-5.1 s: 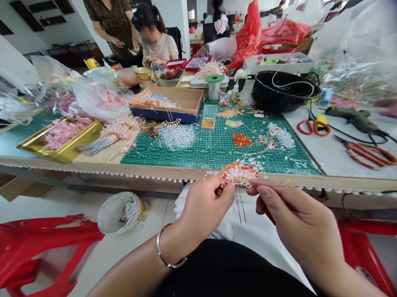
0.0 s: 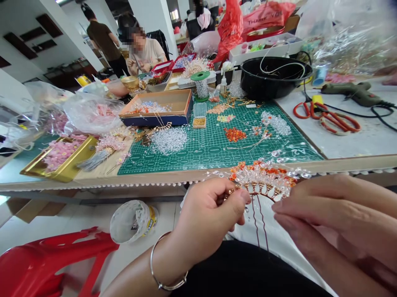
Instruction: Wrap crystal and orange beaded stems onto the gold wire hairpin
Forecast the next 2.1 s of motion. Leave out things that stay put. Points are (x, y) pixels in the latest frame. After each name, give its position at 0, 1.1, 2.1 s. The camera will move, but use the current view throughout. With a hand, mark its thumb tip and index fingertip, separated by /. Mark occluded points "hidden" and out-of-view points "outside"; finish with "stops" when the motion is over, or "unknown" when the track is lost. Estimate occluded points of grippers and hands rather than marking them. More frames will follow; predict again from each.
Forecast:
gold hairpin with crystal and orange beads: (261, 183) (251, 186) (248, 191)
left hand: (246, 194)/(243, 211) (239, 198)/(237, 212) (236, 202)/(231, 219)
right hand: (282, 215)/(272, 218) (269, 213)/(263, 203) (260, 236)/(249, 210)

